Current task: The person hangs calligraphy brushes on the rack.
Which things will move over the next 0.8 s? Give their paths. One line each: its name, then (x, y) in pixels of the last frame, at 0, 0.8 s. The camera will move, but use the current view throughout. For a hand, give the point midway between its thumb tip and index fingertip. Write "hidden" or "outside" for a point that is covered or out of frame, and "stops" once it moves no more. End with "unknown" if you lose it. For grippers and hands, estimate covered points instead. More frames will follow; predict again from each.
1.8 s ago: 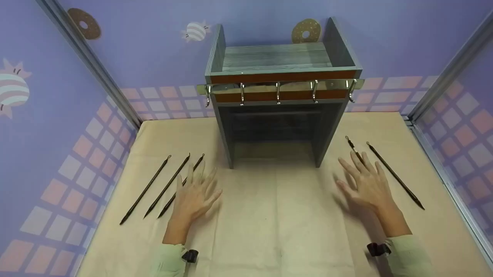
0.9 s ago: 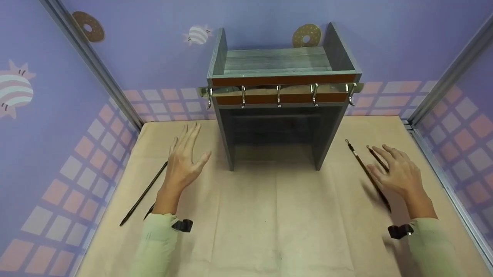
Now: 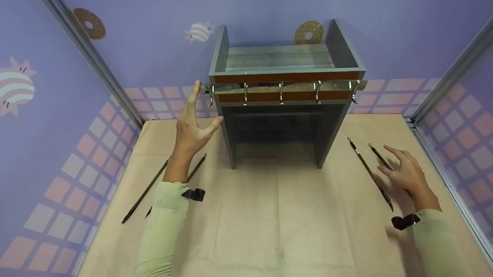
left hand: (207, 99) (213, 87)

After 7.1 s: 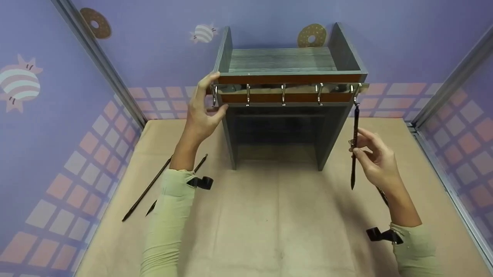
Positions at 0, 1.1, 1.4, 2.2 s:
dark calligraphy brush: (354, 148) (342, 138) stops
right hand: (351, 136) (337, 137) (341, 139) (370, 145)

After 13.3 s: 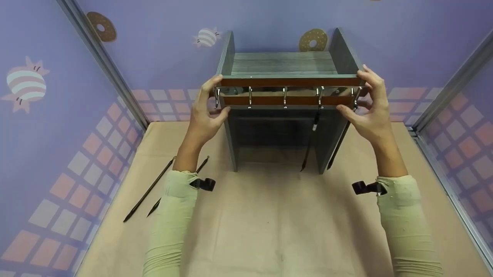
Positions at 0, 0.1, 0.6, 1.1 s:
left hand: (222, 91) (222, 91) (222, 90) (211, 95)

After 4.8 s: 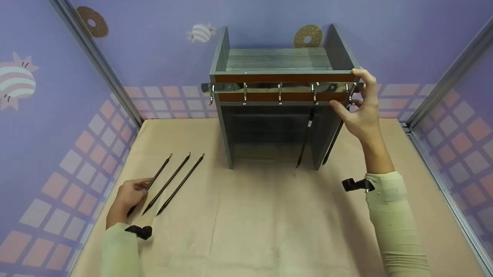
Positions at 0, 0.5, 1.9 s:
dark calligraphy brush: (147, 188) (147, 185) (191, 162)
left hand: (148, 182) (147, 178) (188, 162)

